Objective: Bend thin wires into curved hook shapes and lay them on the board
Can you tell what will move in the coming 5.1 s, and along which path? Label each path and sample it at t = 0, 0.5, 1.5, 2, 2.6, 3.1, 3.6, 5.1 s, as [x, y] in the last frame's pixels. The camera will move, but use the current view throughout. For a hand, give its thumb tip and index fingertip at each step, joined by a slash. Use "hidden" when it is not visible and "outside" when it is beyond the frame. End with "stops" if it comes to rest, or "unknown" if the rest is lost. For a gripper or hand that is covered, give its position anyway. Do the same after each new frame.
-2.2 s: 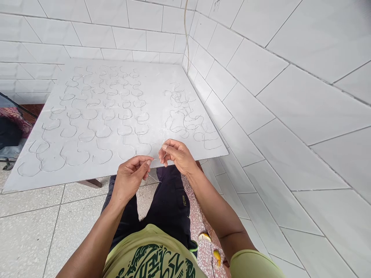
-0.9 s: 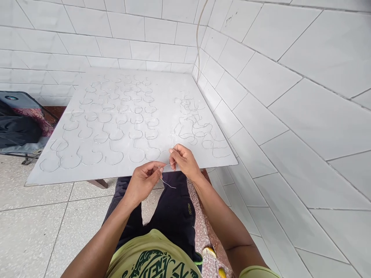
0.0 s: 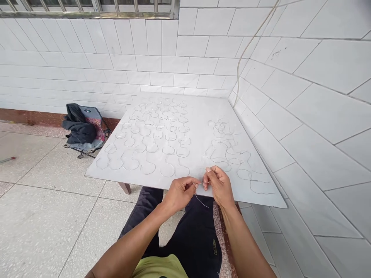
thin metal wire: [196, 189] [197, 190] [195, 190] [198, 187] [200, 183] [200, 183] [198, 181] [198, 192]
left hand: [199, 185]/[203, 185] [199, 186]/[203, 186] [199, 186]/[203, 186] [201, 183]/[203, 183] [202, 182]/[202, 180] [200, 180]/[200, 180] [198, 180]/[198, 178] [202, 188]/[208, 185]
right hand: [207, 168]/[208, 178] [206, 169]/[208, 179] [207, 168]/[209, 178] [210, 165]/[211, 174] [211, 165]/[208, 171] [214, 165]/[206, 168] [211, 166]/[206, 170] [203, 169]/[200, 173]

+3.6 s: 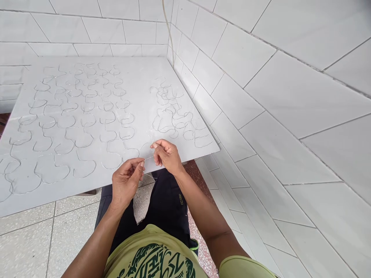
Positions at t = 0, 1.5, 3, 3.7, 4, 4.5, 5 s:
thin metal wire: [145, 164] [149, 175] [133, 165] [136, 168] [137, 170] [147, 178] [148, 182]
left hand: [144, 164]/[145, 162] [150, 170]/[156, 165] [126, 165]/[127, 153] [137, 167]/[140, 163] [134, 169]/[138, 168] [136, 174]/[144, 173] [130, 176]/[139, 176]
right hand: [154, 144]/[152, 149] [147, 150]/[146, 154] [155, 172]/[145, 169] [144, 191]/[132, 190] [148, 184]/[141, 179] [154, 157]/[147, 161] [158, 157]/[152, 164]

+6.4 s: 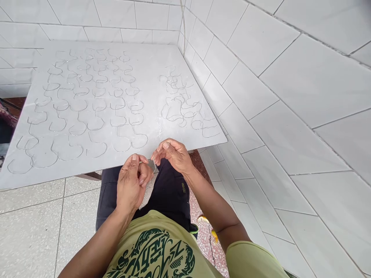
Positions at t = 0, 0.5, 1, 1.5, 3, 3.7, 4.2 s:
thin metal wire: [156, 168] [150, 162] [150, 162] [152, 164] [149, 161] [148, 164] [148, 167]
left hand: [137, 154]/[146, 163] [135, 152]/[143, 159] [143, 155]/[151, 157] [153, 163]/[154, 167] [145, 159]/[150, 164] [146, 160]/[150, 166] [147, 164]/[150, 170]
right hand: [164, 145]/[159, 151] [157, 154]/[156, 153] [155, 156]/[155, 158] [156, 158]/[155, 160] [159, 160]/[152, 154] [160, 156]/[150, 153] [162, 155]/[149, 158]

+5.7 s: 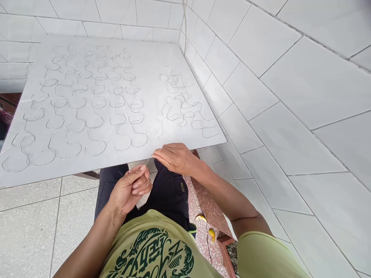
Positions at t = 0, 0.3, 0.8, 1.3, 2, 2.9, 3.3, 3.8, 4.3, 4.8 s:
thin metal wire: [148, 164] [148, 165] [147, 164] [149, 164] [142, 170] [143, 172] [145, 176] [145, 176] [144, 179] [144, 180]
left hand: [147, 167]/[147, 177] [148, 168]/[149, 177] [144, 165]/[147, 173] [147, 164]/[150, 172] [143, 166]/[143, 175] [142, 160]/[142, 160] [142, 162]/[142, 162] [133, 168]/[135, 169] [134, 175]/[135, 176] [136, 175]/[134, 172]
right hand: [155, 157]/[159, 160] [153, 158]/[155, 161] [158, 154]/[152, 155] [156, 156]/[153, 158] [153, 166]/[151, 169] [145, 178]/[145, 179] [148, 173]/[145, 180] [149, 174]/[150, 176] [148, 175]/[149, 177] [148, 178]/[149, 180]

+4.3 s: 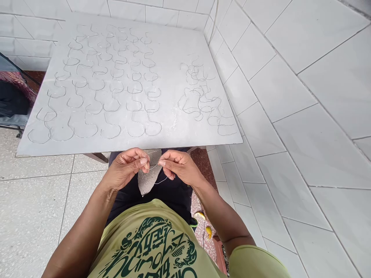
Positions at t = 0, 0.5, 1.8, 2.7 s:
thin metal wire: [156, 165] [155, 166] [157, 164] [151, 149]
left hand: [146, 160]/[148, 161] [148, 161]/[146, 157] [152, 153]/[154, 155] [142, 145]/[137, 134]
right hand: [160, 162]/[161, 165] [160, 165]/[160, 168] [163, 152]/[162, 157] [159, 148]/[159, 155]

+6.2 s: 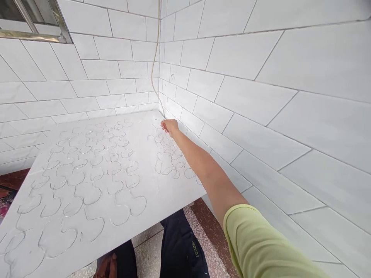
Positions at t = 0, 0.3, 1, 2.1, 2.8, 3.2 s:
thin metal wire: [159, 124] [157, 130] [146, 225] [141, 229] [136, 243] [136, 240]
right hand: [162, 120]/[161, 123] [161, 126]/[161, 130] [151, 216]/[149, 224] [150, 224]/[148, 221] [142, 237]/[138, 236] [144, 236]/[137, 233]

